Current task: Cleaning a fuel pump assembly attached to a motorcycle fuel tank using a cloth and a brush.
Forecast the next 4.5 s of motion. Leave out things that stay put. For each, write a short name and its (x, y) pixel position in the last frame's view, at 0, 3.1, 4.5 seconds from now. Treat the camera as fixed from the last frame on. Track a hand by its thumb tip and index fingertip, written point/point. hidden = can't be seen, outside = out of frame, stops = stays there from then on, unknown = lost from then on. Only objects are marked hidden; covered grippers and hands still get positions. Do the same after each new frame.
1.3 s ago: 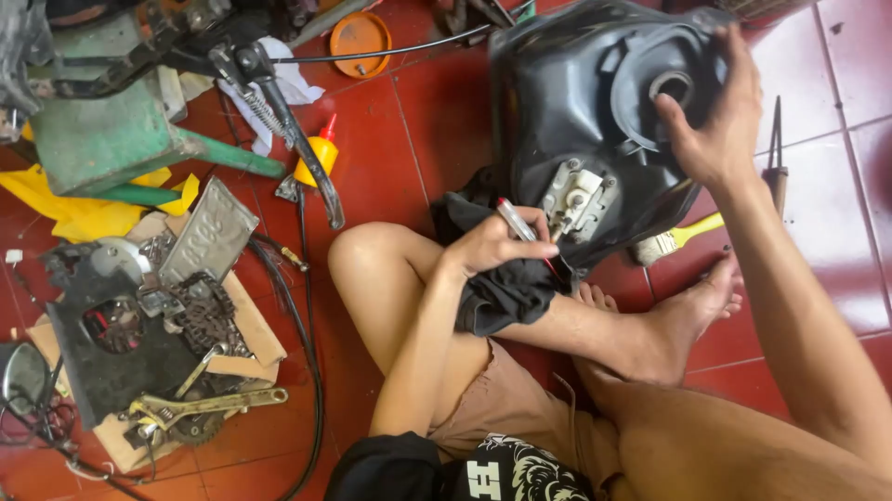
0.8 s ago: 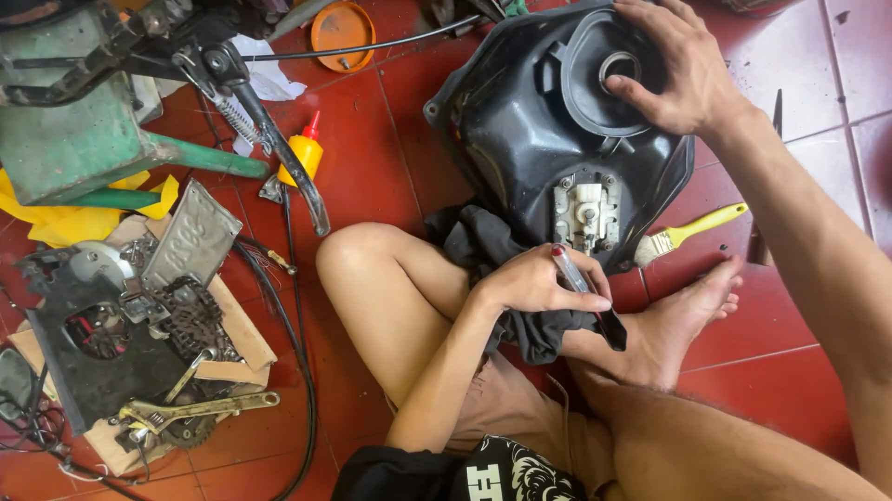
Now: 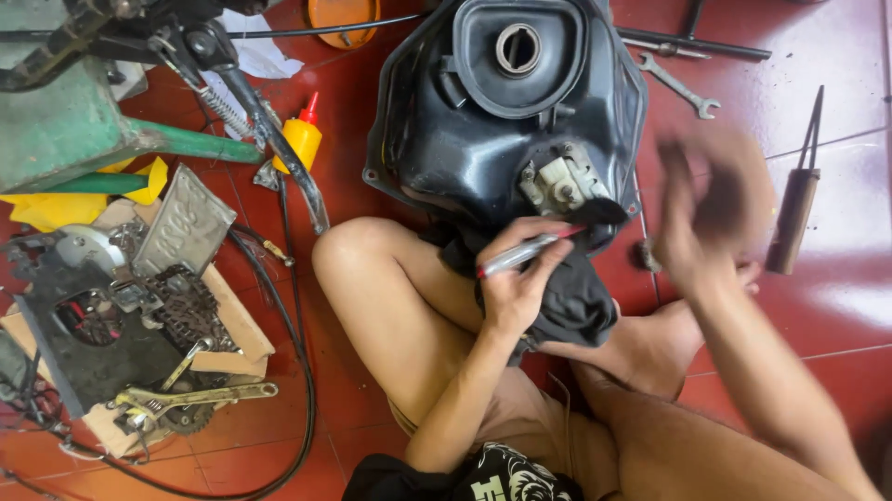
dark grey cloth: (557, 292) (728, 296) (732, 184)
small red and clear screwdriver: (523, 252) hidden (777, 188)
left hand: (571, 246)/(562, 231) (499, 159)/(420, 134) (673, 164)/(693, 141)
right hand: (676, 161)/(688, 141) (848, 303)/(852, 281) (775, 196)/(769, 162)

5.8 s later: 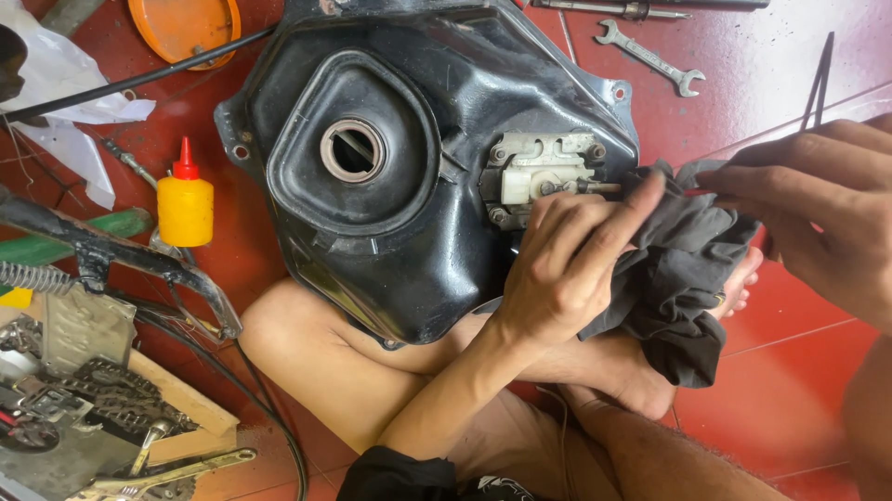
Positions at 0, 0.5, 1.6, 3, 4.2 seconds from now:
dark grey cloth: (676, 264) (678, 274) (684, 243) (661, 259) (661, 273)
small red and clear screwdriver: (732, 198) (762, 213) hidden hidden hidden
left hand: (624, 224)/(653, 191) (640, 247)/(621, 224) (629, 311)/(625, 260) (649, 265)/(649, 249) (614, 243)/(600, 206)
right hand: (745, 199)/(714, 177) (723, 221)/(714, 206) (607, 316)/(617, 278) (625, 315)/(681, 206) (658, 211)/(661, 182)

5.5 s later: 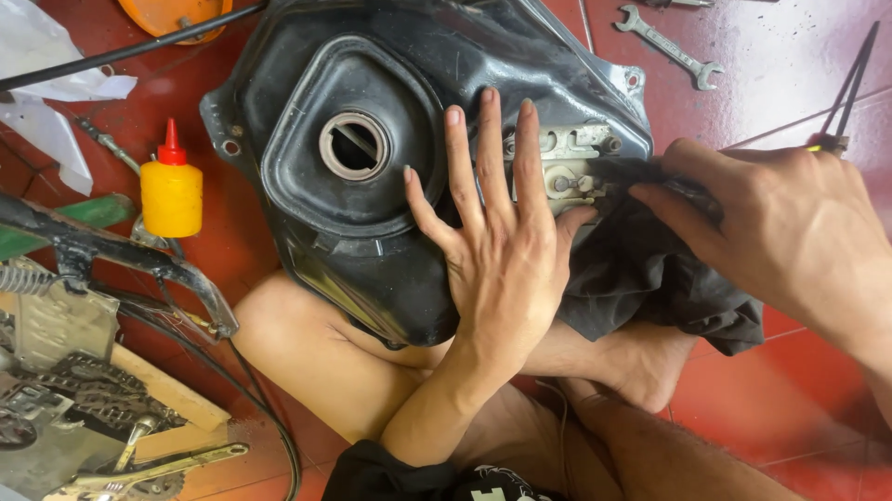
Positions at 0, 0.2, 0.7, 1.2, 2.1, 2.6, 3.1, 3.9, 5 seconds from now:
dark grey cloth: (662, 267) (663, 266) (673, 266) (687, 246) (679, 257) (679, 253) (672, 258) (632, 262) (625, 258)
right hand: (656, 186)/(675, 178) (649, 188)/(665, 170) (648, 184)/(666, 162) (706, 171)/(717, 154) (678, 190)/(679, 170) (681, 189)/(680, 166) (680, 190)/(683, 167) (663, 210)/(686, 193) (697, 227)/(701, 209)

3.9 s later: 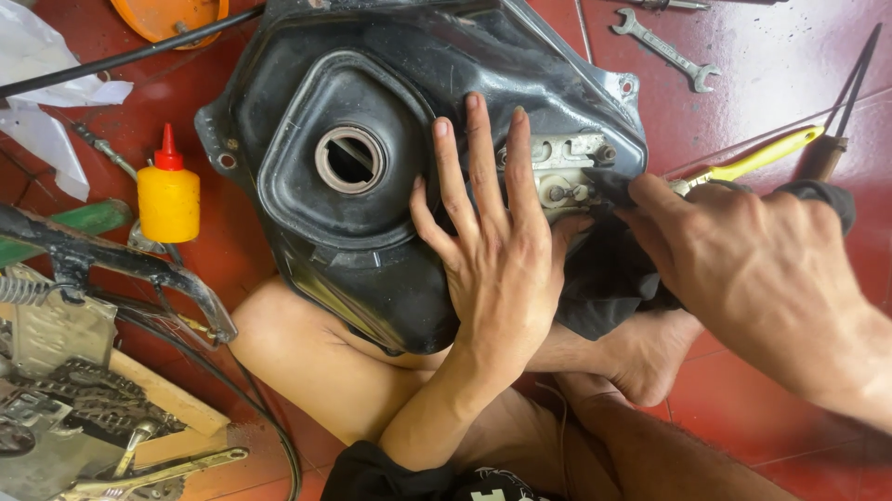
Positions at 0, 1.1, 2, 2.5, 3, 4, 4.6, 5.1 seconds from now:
dark grey cloth: (624, 264) (617, 261) (648, 255) (646, 256) (666, 248) (662, 226) (651, 240) (632, 269)
left hand: (571, 208)/(514, 117) (572, 201)/(502, 124) (582, 215)/(512, 129) (584, 218)/(513, 132) (589, 230)/(520, 125) stops
right hand: (654, 211)/(677, 194) (689, 228)/(692, 210) (686, 212)/(689, 193) (663, 206)/(683, 183) (690, 249)/(687, 224) (695, 213)/(655, 198) (667, 232)/(677, 211) (666, 267)/(677, 241)

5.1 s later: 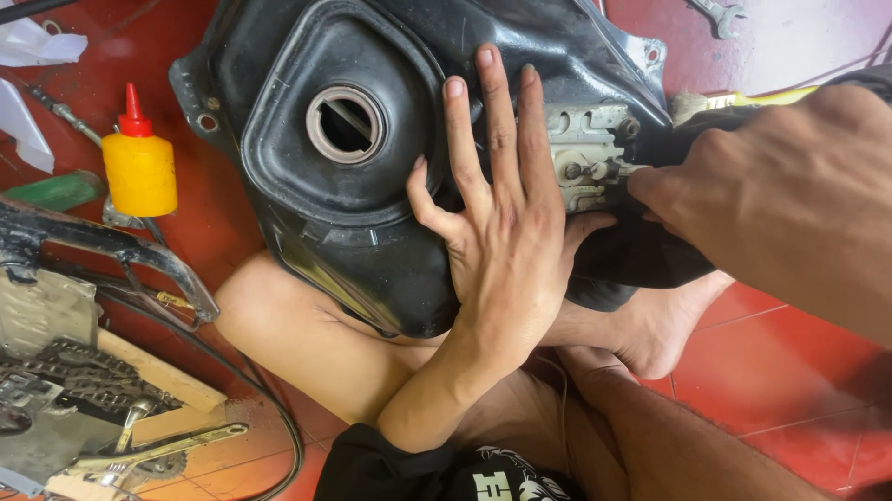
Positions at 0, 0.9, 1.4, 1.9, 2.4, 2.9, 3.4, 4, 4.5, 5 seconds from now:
black motorcycle fuel tank with pump: (422, 139) (420, 144) (424, 145) (420, 147) (419, 151) (405, 164) (403, 171) (412, 175) (420, 179) (412, 175)
dark grey cloth: (648, 237) (689, 207) (707, 177) (710, 174) (703, 176) (679, 195) (679, 218) (664, 196) (672, 199) (671, 195)
left hand: (606, 196)/(524, 74) (609, 194)/(519, 76) (600, 196)/(520, 80) (559, 192)/(522, 80) (523, 219)/(521, 101) (512, 226)/(497, 104) (513, 229)/(494, 107) (509, 227)/(501, 112) (512, 227)/(497, 115) (507, 227)/(490, 110)
right hand: (687, 235)/(701, 205) (726, 215)/(722, 199) (689, 244)/(684, 197) (673, 229)/(656, 191) (683, 236)/(648, 191) (643, 248)/(674, 247) (647, 273)/(648, 261) (662, 233)/(635, 207) (618, 229)/(654, 221) (635, 234)/(675, 242)

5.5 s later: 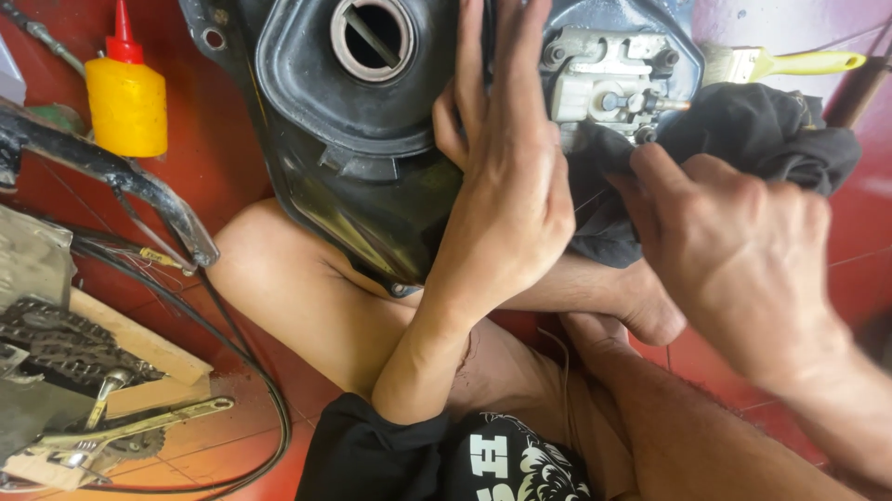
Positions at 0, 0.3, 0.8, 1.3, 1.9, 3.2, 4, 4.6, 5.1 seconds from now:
black motorcycle fuel tank with pump: (446, 84) (444, 84) (442, 85) (443, 88) (444, 76) (485, 56) (525, 3) stops
dark grey cloth: (704, 142) (702, 141) (699, 141) (684, 141) (703, 163) (737, 154) (757, 125) (710, 145) (710, 143)
left hand: (533, 163)/(542, 7) (535, 155)/(534, 8) (535, 168)/(535, 13) (540, 161)/(536, 11) (537, 126)/(540, 57) (588, 169)/(571, 111) (617, 108)/(614, 60) stops
right hand: (640, 167)/(670, 179) (633, 182)/(660, 190) (648, 193)/(664, 190) (652, 188)/(681, 181) (632, 214)/(630, 191) (762, 153)/(861, 67) (756, 63)/(713, 30) (740, 92)/(696, 52) (726, 94)/(694, 52)

